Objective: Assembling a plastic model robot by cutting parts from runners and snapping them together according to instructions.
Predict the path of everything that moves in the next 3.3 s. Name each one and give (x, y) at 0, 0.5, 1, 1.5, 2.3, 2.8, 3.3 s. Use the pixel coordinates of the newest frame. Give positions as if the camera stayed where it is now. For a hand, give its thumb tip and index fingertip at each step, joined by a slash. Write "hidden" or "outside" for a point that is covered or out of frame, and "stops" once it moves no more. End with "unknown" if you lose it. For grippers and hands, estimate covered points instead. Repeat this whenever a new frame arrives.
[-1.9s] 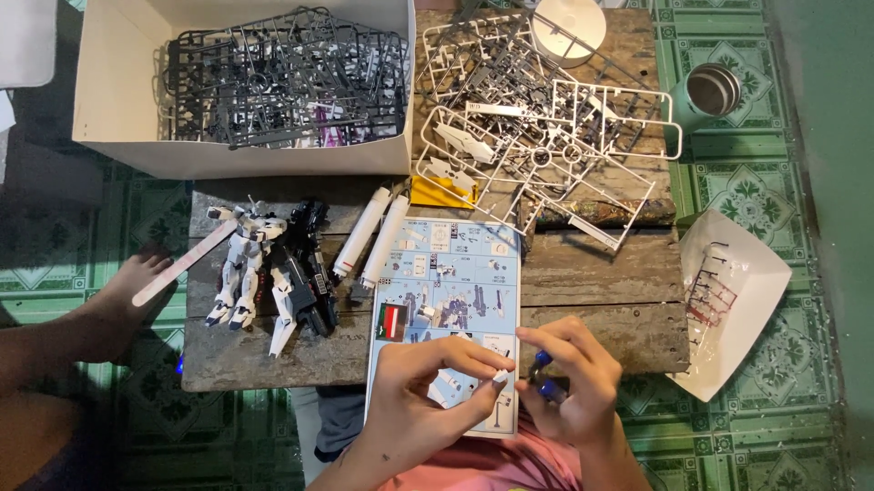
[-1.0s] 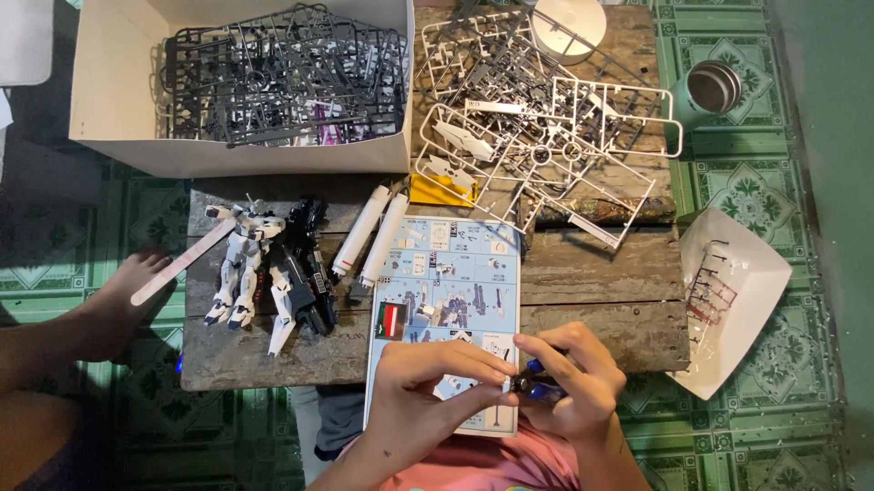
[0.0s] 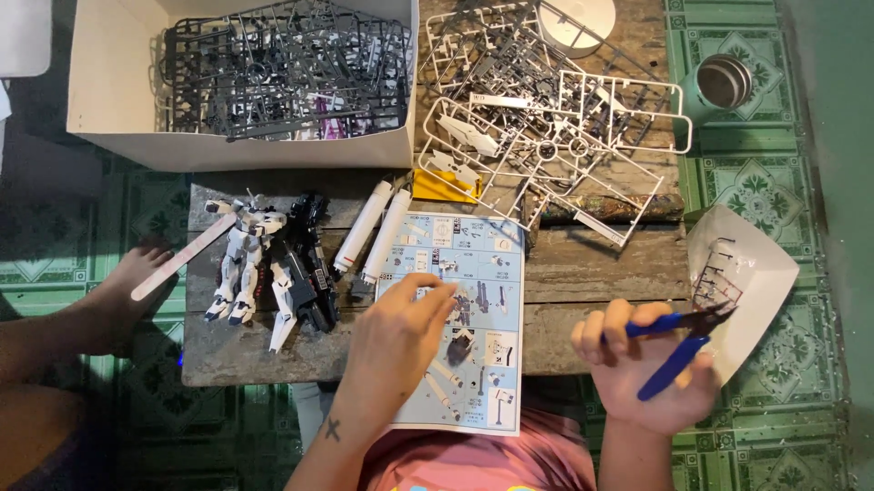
blue-handled nippers: (679, 337) (573, 340) (537, 340) (541, 351) (546, 362) (572, 361) (546, 361)
small white cap piece: hidden (444, 263) (500, 328) (519, 347) (521, 362) (516, 351) (518, 361)
left hand: (451, 312)/(451, 291) (445, 275)/(439, 259) (500, 340)/(495, 330) (521, 365)/(512, 346) (524, 376)/(515, 355) (509, 354)/(522, 342) (508, 366)/(528, 352)
right hand: (704, 356)/(637, 326) (562, 347)/(540, 309) (526, 348)/(531, 296) (528, 365)/(533, 313) (528, 370)/(536, 324) (554, 371)/(555, 320) (529, 370)/(530, 318)

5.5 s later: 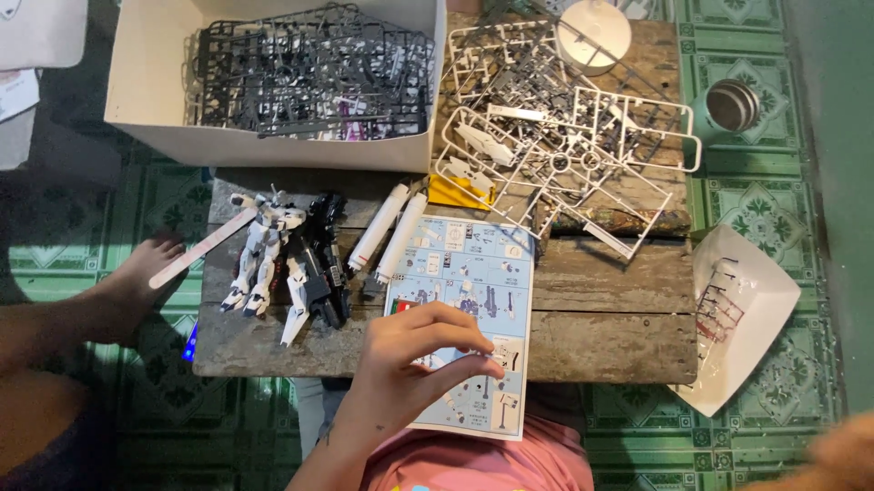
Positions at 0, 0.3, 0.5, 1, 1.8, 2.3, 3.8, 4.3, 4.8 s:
blue-handled nippers: hidden (558, 363) (510, 368) (512, 369) (581, 299) (587, 291) stops
small white cap piece: (497, 359) (496, 376) (489, 373) (487, 370) (437, 312) (494, 363) (489, 354) (490, 356) (494, 349)
left hand: (499, 371)/(491, 351) (503, 394)/(491, 369) (494, 392)/(484, 365) (494, 392)/(486, 363) (430, 325)/(428, 310) (494, 367)/(494, 361) (488, 369)/(490, 340) (488, 372)/(493, 342) (496, 370)/(496, 346)
right hand: (822, 404)/(786, 399) (552, 378)/(552, 322) (507, 390)/(494, 327) (490, 386)/(499, 338) (581, 313)/(596, 278) (501, 372)/(497, 352) (502, 369)/(497, 361) (505, 371)/(499, 364) (501, 363)/(506, 364)

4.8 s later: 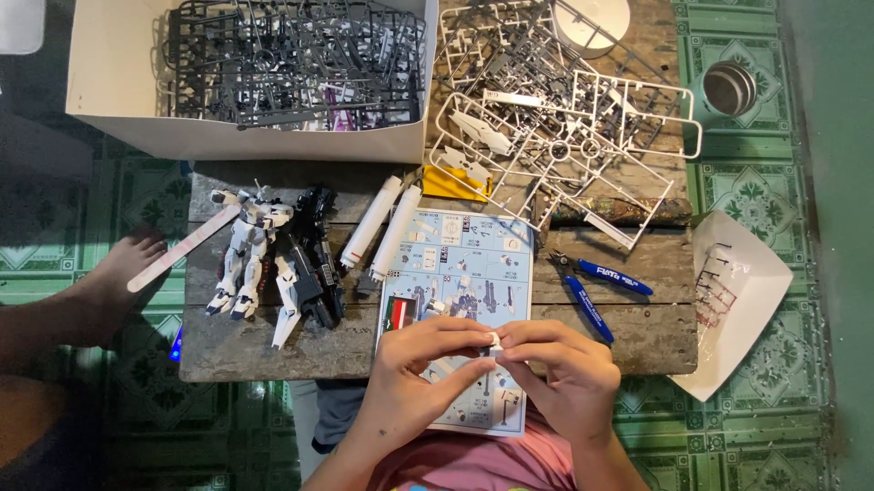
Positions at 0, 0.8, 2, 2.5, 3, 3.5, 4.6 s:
small white armor piece: (464, 278) (464, 278) (468, 270) (476, 321) stops
small white cap piece: (493, 342) (483, 341) (456, 320) (460, 324) (463, 330) stops
left hand: (495, 364)/(495, 340) (483, 357)/(482, 333) (456, 340)/(454, 308) (458, 342)/(458, 310) (458, 344)/(464, 314) (463, 346)/(469, 316) (469, 342)/(471, 312)
right hand: (500, 356)/(505, 357) (489, 358)/(505, 352) (474, 281)/(472, 274) (481, 337)/(485, 332) (479, 336)/(477, 332) (487, 345)/(483, 339) (482, 332)/(481, 331)

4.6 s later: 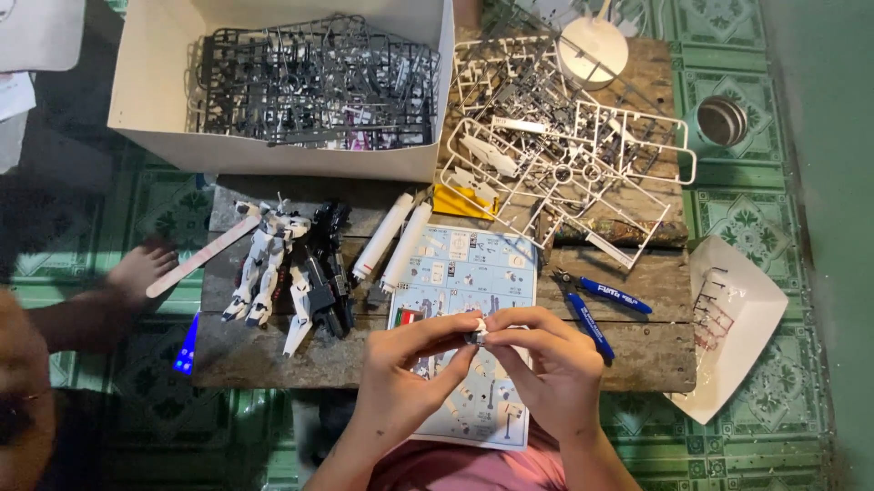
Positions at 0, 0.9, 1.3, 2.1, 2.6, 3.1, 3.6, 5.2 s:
small white armor piece: (481, 329) (473, 333) (498, 339) (533, 346) (510, 357) (498, 354) (484, 337) hidden
small white cap piece: (475, 337) (468, 340) (495, 344) (532, 350) (509, 361) (497, 358) (483, 339) hidden
left hand: (476, 349)/(479, 320) (469, 351)/(474, 329) (469, 386)/(482, 360) (434, 340)/(436, 311) (436, 337)/(437, 307) (452, 342)/(454, 316) (449, 336)/(456, 309) (253, 285)/(269, 270)
right hand: (489, 340)/(488, 339) (483, 350)/(493, 353) (479, 378)/(485, 358) (531, 358)/(535, 344) (513, 374)/(513, 360) (494, 373)/(497, 360) (482, 355)/(491, 347) (600, 210)/(609, 164)

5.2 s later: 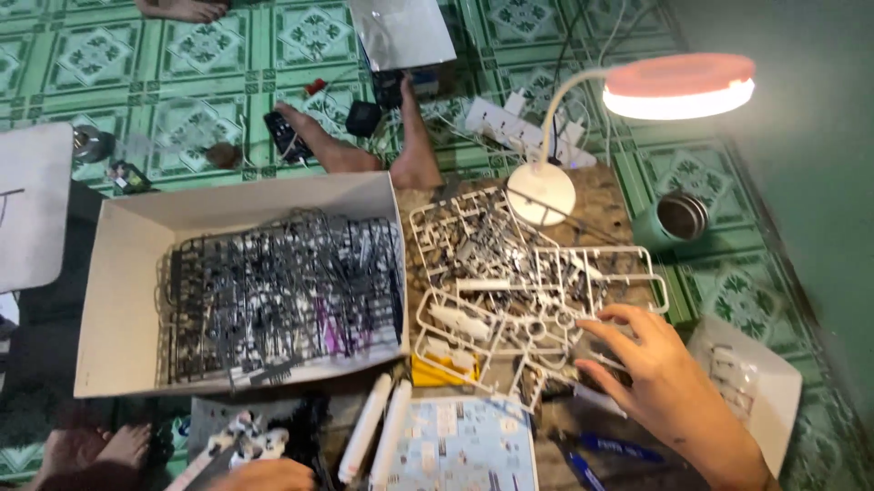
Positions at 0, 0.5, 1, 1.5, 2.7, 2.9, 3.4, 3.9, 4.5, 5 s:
small dark gray runner: (284, 327) (284, 327) (284, 327) (270, 330) (287, 331) (307, 332) (446, 428) (539, 415) (512, 453) outside
left hand: outside/(259, 490) (287, 388)/(286, 347) (288, 410)/(287, 353) (272, 415)/(227, 313) (284, 421)/(173, 304) (296, 425)/(199, 300) outside/(387, 359) (411, 475)/(359, 366) outside/(469, 454) outside/(481, 476)
right hand: (583, 368)/(581, 322) (570, 361)/(568, 330) (572, 356)/(575, 330) (504, 343)/(505, 321) (495, 353)/(493, 331) (498, 350)/(487, 321) (527, 372)/(500, 328) (625, 405)/(623, 349) outside/(613, 465) outside/(609, 447)

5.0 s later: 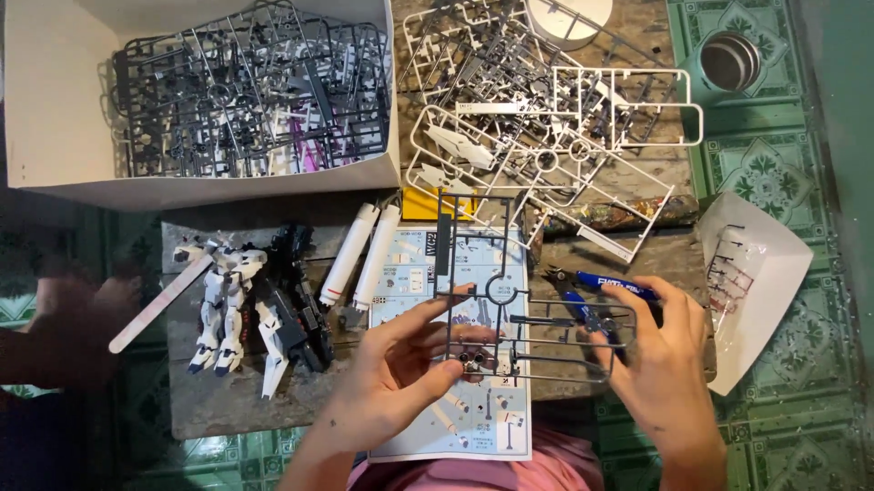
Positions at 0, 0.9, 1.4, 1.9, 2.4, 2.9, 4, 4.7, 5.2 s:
blue-handled nippers: (593, 297) (567, 378) (534, 351) (526, 353) (518, 347) (508, 367) (490, 385) (493, 386) (498, 385)
small dark gray runner: (508, 307) (490, 303) (502, 290) (503, 293) (511, 287) (486, 280) (418, 274) (412, 277) (419, 266)
left hand: (461, 362)/(470, 290) (463, 355)/(448, 288) (462, 348)/(467, 310) (457, 337)/(454, 312) (456, 339)/(460, 316) (444, 331)/(432, 315) (430, 328)/(413, 325) (436, 322)/(425, 327) (436, 315)/(442, 308)
right hand: (598, 337)/(608, 287) (555, 396)/(565, 398) (516, 370)/(528, 360) (514, 367)/(522, 362) (505, 358)/(510, 364) (507, 370)/(489, 403) (492, 371)/(467, 414) (496, 361)/(473, 404) (504, 362)/(473, 399)

